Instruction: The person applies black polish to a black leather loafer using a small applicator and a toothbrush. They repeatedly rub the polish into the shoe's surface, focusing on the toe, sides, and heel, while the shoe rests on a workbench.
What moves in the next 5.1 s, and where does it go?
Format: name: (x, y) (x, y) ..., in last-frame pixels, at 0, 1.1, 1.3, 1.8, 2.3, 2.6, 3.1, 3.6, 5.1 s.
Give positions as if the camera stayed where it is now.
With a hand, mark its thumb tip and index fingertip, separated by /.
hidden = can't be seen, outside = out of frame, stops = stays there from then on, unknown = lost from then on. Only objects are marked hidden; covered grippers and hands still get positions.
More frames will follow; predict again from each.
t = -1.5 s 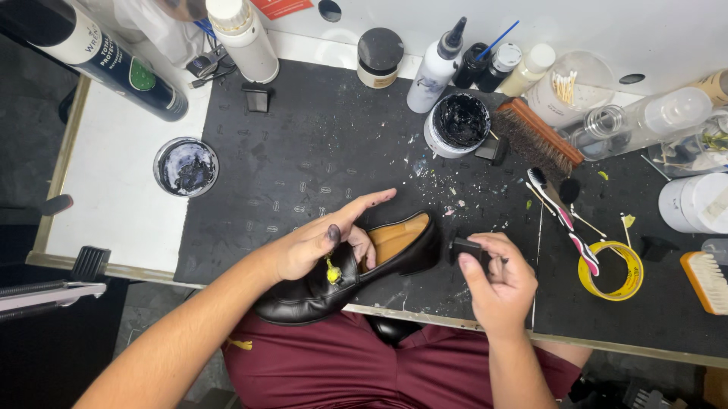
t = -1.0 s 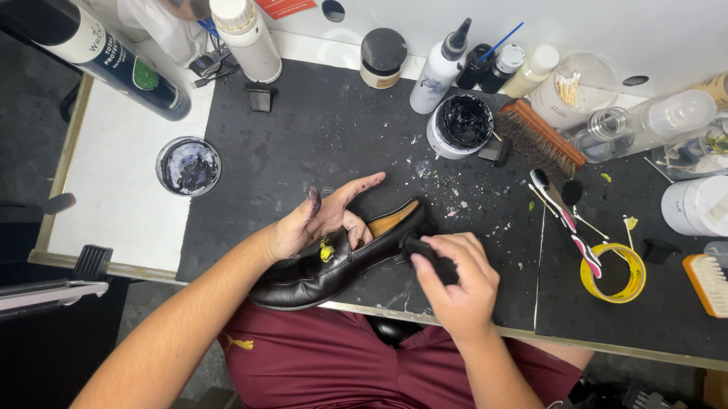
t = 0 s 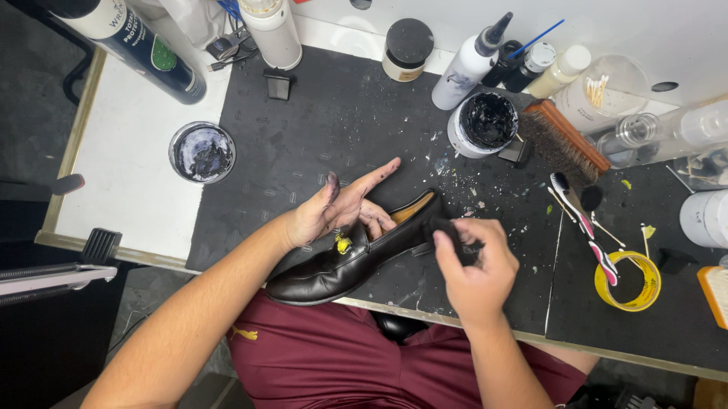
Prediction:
black leather loafer: (357, 253) (318, 248) (357, 236) (400, 184) (417, 176) (404, 199) (391, 208) stops
small black polish applicator: (450, 237) (526, 254) (542, 258) (545, 258) (532, 245) (551, 232) (549, 198) (556, 203) (556, 203)
strip of yellow masking tape: (342, 242) (354, 250) (356, 251) (418, 181) (435, 175) (421, 205) (410, 216) stops
left hand: (324, 174)/(396, 165) (391, 238)/(375, 186) (372, 162)/(380, 167) (300, 158)/(318, 133) (400, 206)/(399, 175) (376, 225)/(381, 196) (346, 245)/(344, 239) (357, 263)/(352, 262) (293, 173)/(307, 190)
right hand: (442, 232)/(459, 221) (527, 261)/(542, 255) (545, 265)/(560, 262) (550, 264)/(567, 261) (541, 255)/(560, 243) (557, 247)/(579, 242) (551, 217)/(565, 213) (427, 210)/(429, 194) (487, 287)/(514, 248)

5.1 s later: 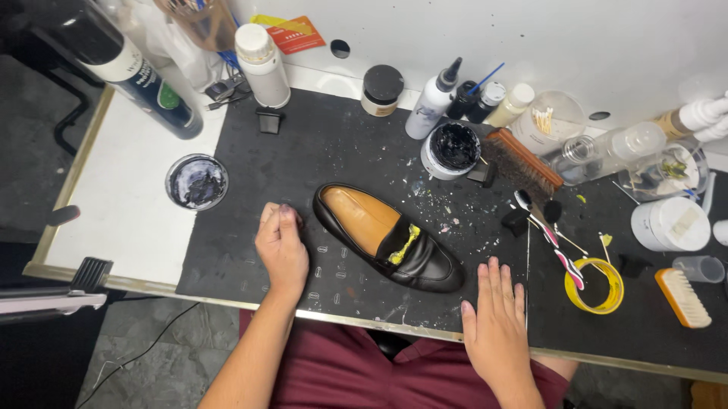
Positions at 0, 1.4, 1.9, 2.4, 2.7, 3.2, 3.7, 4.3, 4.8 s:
black leather loafer: (388, 239) (408, 248) (393, 254) (386, 251) (384, 249) (392, 246) (399, 251) stops
strip of yellow masking tape: (405, 245) hidden (412, 258) (402, 263) (400, 260) (395, 276) (402, 290) (342, 261) (423, 328)
left hand: (285, 209)/(298, 224) (394, 276)/(392, 269) (396, 271)/(391, 264) (381, 280)/(381, 268) (384, 281)/(381, 269) (390, 289)/(387, 271) (391, 287)/(389, 274) (335, 270)/(323, 273) (330, 277)/(334, 266)
right hand: (466, 307)/(486, 269) (443, 306)/(465, 270) (451, 286)/(453, 280) (418, 262)/(420, 254) (415, 260)/(418, 256) (388, 295)/(394, 284) (418, 308)/(422, 302) (451, 276)/(454, 269) (446, 271)/(449, 262)

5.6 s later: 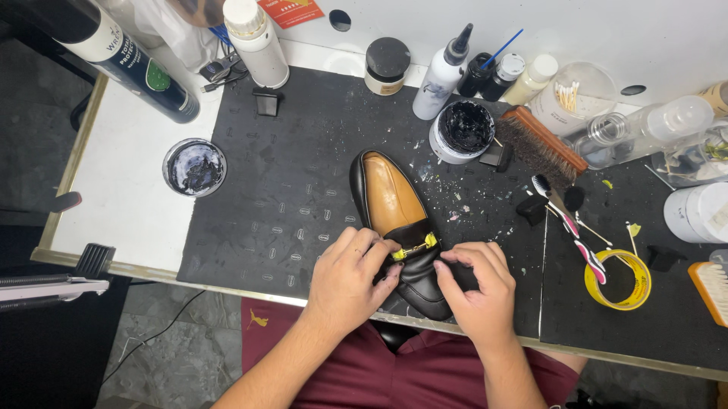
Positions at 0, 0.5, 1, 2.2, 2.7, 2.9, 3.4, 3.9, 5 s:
black leather loafer: (402, 233) (402, 232) (401, 232) (411, 232) (418, 227) (419, 223) (420, 216) (422, 212) (426, 206)
left hand: (398, 270)/(395, 247) (397, 265)/(392, 244) (391, 256)/(391, 245) (402, 268)/(401, 235) (409, 255)/(410, 234) (416, 253)/(414, 230) (414, 240)/(409, 225) (406, 227)/(415, 213) (420, 228)/(426, 220)
right hand: (441, 263)/(448, 256) (432, 263)/(437, 253) (423, 269)/(421, 254) (411, 305)/(464, 254) (432, 291)/(486, 250) (440, 290)/(499, 248) (459, 284)/(508, 252) (469, 283)/(511, 250) (444, 235)/(447, 228)

